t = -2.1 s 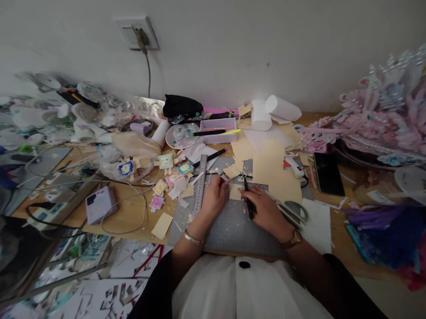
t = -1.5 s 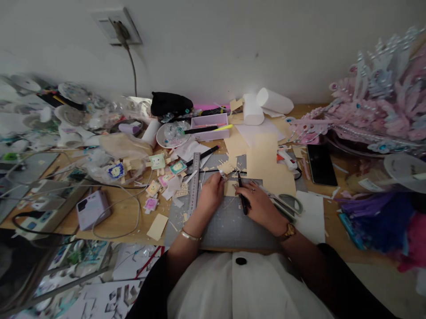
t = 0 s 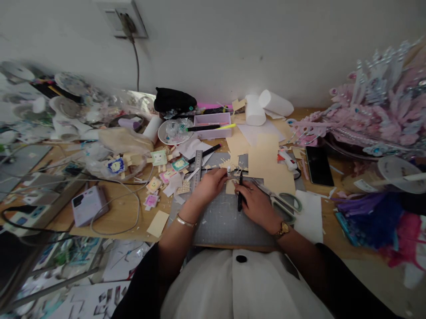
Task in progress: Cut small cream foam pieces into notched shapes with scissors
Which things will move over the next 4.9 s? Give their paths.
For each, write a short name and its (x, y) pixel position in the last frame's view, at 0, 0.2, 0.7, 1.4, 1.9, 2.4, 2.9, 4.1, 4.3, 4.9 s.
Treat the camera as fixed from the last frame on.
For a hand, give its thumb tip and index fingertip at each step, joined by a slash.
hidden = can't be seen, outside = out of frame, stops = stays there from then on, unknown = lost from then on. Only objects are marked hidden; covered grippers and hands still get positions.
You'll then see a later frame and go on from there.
black pen: (240, 192) (240, 192) (243, 192) (241, 196) (241, 196) (242, 194) (241, 195) (243, 193) (246, 187) (246, 169)
right hand: (245, 199)/(232, 190) (245, 199)/(232, 190) (243, 196)/(236, 190) (236, 193)/(234, 193) (235, 193)/(233, 193) (237, 190)/(235, 190) (236, 192)/(234, 192) (237, 190)/(235, 190) (239, 184)/(239, 186) (237, 164)/(237, 174)

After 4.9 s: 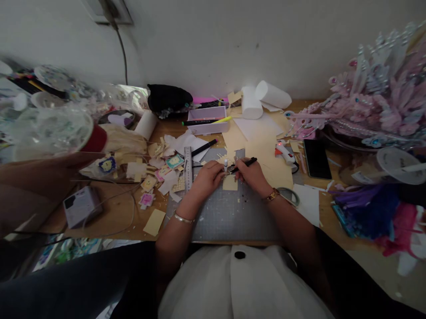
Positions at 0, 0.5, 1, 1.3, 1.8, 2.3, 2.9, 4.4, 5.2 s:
black pen: (244, 165) (239, 159) (231, 150) (227, 149) (255, 177) (248, 182) (248, 182) (249, 186) (244, 193)
right hand: (234, 159)/(234, 170) (232, 156)/(233, 167) (224, 155)/(230, 164) (221, 155)/(225, 163) (241, 169)/(242, 169) (239, 177)/(240, 178) (238, 177)/(240, 179) (239, 182)/(239, 182) (236, 188)/(235, 190)

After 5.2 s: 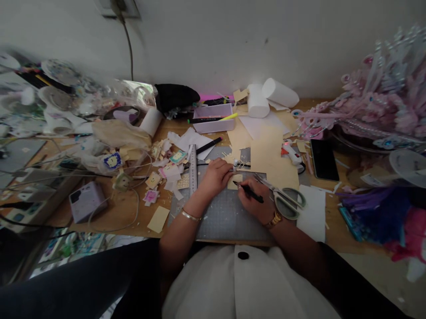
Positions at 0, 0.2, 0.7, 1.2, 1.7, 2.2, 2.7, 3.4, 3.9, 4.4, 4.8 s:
black pen: (250, 192) (247, 193) (243, 205) (249, 194) (247, 192) (242, 191) (243, 191) (249, 186) (249, 188) (240, 192) (264, 177)
right hand: (241, 187)/(240, 189) (238, 187)/(235, 187) (239, 204)/(234, 197) (243, 193)/(246, 181) (240, 188)/(239, 184) (237, 188)/(234, 187) (238, 188)/(236, 187) (241, 182)/(241, 182) (241, 184)/(241, 185) (235, 189)/(233, 188) (250, 173)/(248, 172)

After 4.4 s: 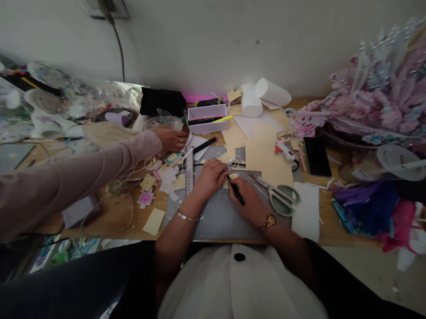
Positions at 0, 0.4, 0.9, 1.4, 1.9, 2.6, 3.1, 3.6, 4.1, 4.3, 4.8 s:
black pen: (236, 191) (258, 175) (230, 148) (227, 148) (223, 148) (220, 149) (224, 148) (224, 149) (260, 155) (258, 173) (252, 176)
right hand: (231, 188)/(228, 187) (245, 172)/(243, 171) (224, 155)/(226, 160) (223, 157)/(224, 161) (220, 158)/(223, 162) (219, 160)/(222, 164) (220, 157)/(223, 162) (221, 158)/(227, 162) (246, 157)/(245, 157) (248, 171)/(248, 170) (243, 174)/(240, 171)

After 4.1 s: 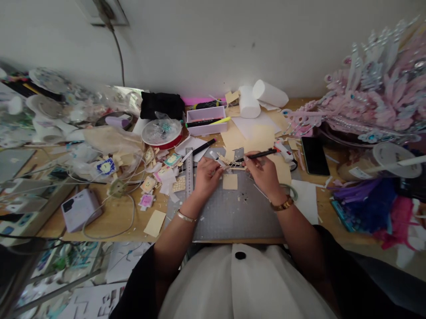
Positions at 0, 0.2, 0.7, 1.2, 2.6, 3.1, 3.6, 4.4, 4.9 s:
black pen: (258, 155) (257, 173) (251, 177) (250, 180) (252, 179) (248, 183) (242, 186) (245, 184) (246, 182)
left hand: (224, 165)/(225, 170) (226, 167)/(226, 170) (227, 170)/(227, 172) (227, 170)/(226, 172) (230, 170)/(230, 171) stops
right hand: (245, 157)/(244, 157) (247, 171)/(247, 170) (242, 175)/(239, 172) (241, 174)/(236, 172) (243, 175)/(243, 176) (239, 182)/(238, 181) (235, 183)/(233, 183) (238, 182)/(237, 184) (239, 181)/(238, 181)

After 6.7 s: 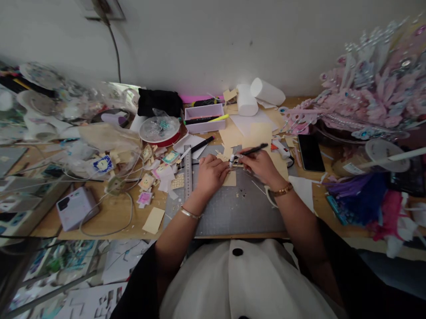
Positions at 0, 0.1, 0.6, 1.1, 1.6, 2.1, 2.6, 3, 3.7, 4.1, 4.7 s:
black pen: (252, 151) (240, 143) (221, 146) (218, 148) (218, 148) (220, 147) (221, 147) (222, 147) (258, 143) (246, 186) (244, 188)
left hand: (230, 168)/(230, 167) (230, 168)/(230, 167) (231, 168)/(230, 167) (231, 168)/(231, 166) (231, 168)/(231, 166) (231, 168)/(230, 166) (231, 167)/(230, 167) (230, 167)/(230, 165) (221, 160)/(222, 166) stops
right hand: (237, 155)/(238, 158) (231, 151)/(237, 157) (220, 157)/(227, 161) (225, 162)/(227, 162) (224, 163)/(226, 162) (222, 160)/(226, 161) (221, 157)/(227, 160) (221, 157)/(229, 160) (241, 146)/(243, 150) (242, 180)/(237, 176) (235, 184)/(235, 179)

